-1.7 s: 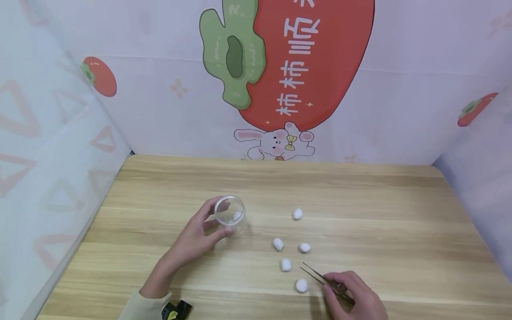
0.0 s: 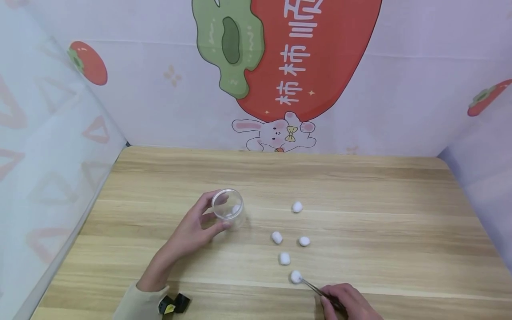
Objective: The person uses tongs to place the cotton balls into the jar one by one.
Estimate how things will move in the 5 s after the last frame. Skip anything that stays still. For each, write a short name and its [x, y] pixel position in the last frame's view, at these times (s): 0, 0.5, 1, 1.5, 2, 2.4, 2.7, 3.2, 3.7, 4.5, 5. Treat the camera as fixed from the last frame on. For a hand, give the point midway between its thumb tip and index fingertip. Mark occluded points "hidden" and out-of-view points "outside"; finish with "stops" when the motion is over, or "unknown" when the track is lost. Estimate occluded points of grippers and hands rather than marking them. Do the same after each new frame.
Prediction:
metal tweezers: [322, 294] [324, 293] [325, 292] [323, 290] [318, 293] [316, 294] [315, 295] [313, 293] [315, 291] [316, 277] [318, 263]
white cotton ball: [296, 277] [297, 276] [297, 274] [296, 272] [291, 276] [291, 277] [289, 277] [288, 277] [289, 273] [288, 260] [288, 245]
right hand: [321, 299] [322, 299] [322, 297] [320, 295] [316, 300] [315, 299] [315, 300] [314, 297] [313, 295] [314, 281] [315, 266]

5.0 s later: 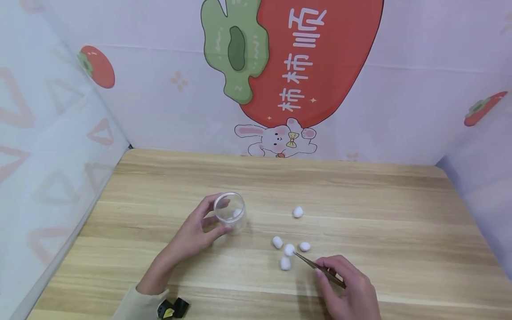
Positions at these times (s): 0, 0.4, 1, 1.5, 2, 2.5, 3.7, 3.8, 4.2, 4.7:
metal tweezers: [319, 268] [314, 259] [307, 248] [299, 236] [291, 226] [277, 216] [267, 214] stops
white cotton ball: [289, 250] [285, 241] [277, 232] [269, 221] [262, 213] [247, 204] [239, 205] [238, 205] [238, 205] [238, 225]
right hand: [316, 271] [312, 262] [304, 252] [297, 239] [289, 229] [276, 219] [265, 218] stops

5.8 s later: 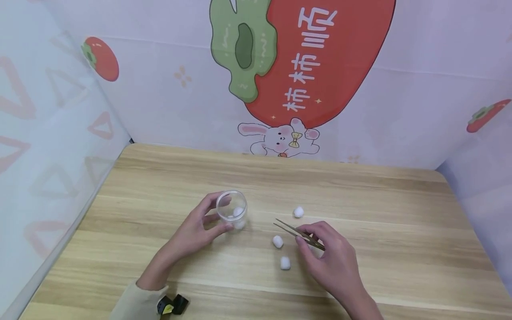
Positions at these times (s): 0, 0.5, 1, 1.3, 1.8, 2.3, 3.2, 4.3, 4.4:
metal tweezers: [300, 235] [312, 259] [311, 271] [309, 274] [309, 275] [309, 276] [312, 274] [313, 260] [312, 259]
white cotton ball: [285, 263] [285, 263] [285, 263] [285, 263] [285, 263] [285, 263] [287, 263] [287, 249] [286, 248]
right hand: [298, 239] [309, 263] [309, 275] [307, 278] [306, 280] [307, 280] [309, 279] [312, 265] [311, 263]

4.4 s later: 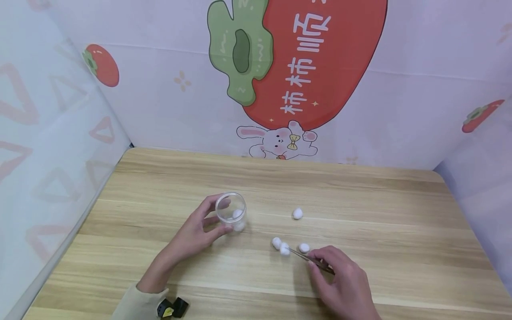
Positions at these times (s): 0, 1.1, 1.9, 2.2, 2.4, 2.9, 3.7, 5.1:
metal tweezers: [311, 260] [298, 241] [287, 224] [278, 222] [274, 220] [269, 217] [267, 217] [301, 239]
white cotton ball: [285, 249] [271, 231] [259, 215] [250, 213] [246, 211] [242, 210] [241, 209] [230, 213]
right hand: [310, 264] [297, 245] [286, 227] [278, 225] [273, 223] [269, 221] [267, 220] [300, 242]

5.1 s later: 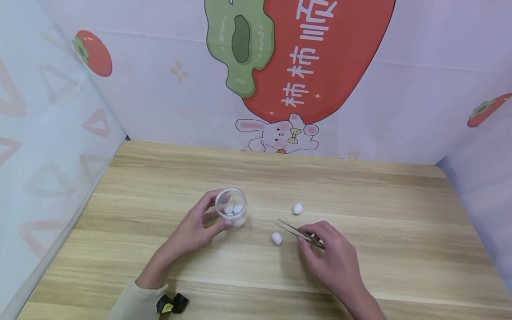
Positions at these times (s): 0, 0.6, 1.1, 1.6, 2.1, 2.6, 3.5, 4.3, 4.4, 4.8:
metal tweezers: [301, 235] [304, 251] [302, 251] [301, 252] [300, 251] [298, 250] [300, 244] [298, 233] [298, 231] [293, 226]
white cotton ball: [277, 238] [277, 238] [277, 238] [277, 238] [277, 238] [274, 237] [276, 231] [271, 219] [270, 219] [263, 213]
right hand: [300, 238] [304, 256] [301, 256] [299, 257] [299, 256] [298, 255] [300, 248] [299, 237] [297, 236] [292, 231]

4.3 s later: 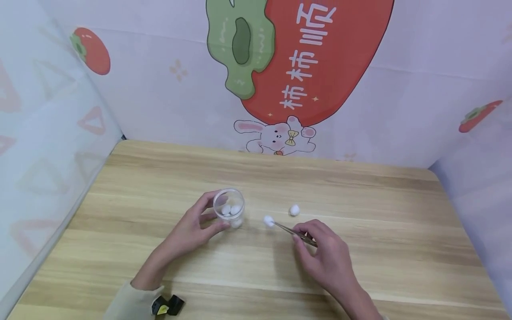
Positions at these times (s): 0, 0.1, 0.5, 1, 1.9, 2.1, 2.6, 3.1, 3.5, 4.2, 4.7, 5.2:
metal tweezers: [295, 234] [295, 233] [290, 227] [285, 221] [271, 213] [271, 212] [268, 212] [267, 211] [269, 213] [283, 217] [304, 227] [324, 248]
white cotton ball: [269, 220] [267, 220] [261, 214] [256, 208] [241, 202] [242, 202] [240, 201] [238, 202] hidden hidden hidden hidden
right hand: [296, 238] [294, 238] [289, 232] [285, 225] [271, 216] [271, 215] [269, 215] [268, 216] [269, 217] [282, 221] [303, 231] [321, 252]

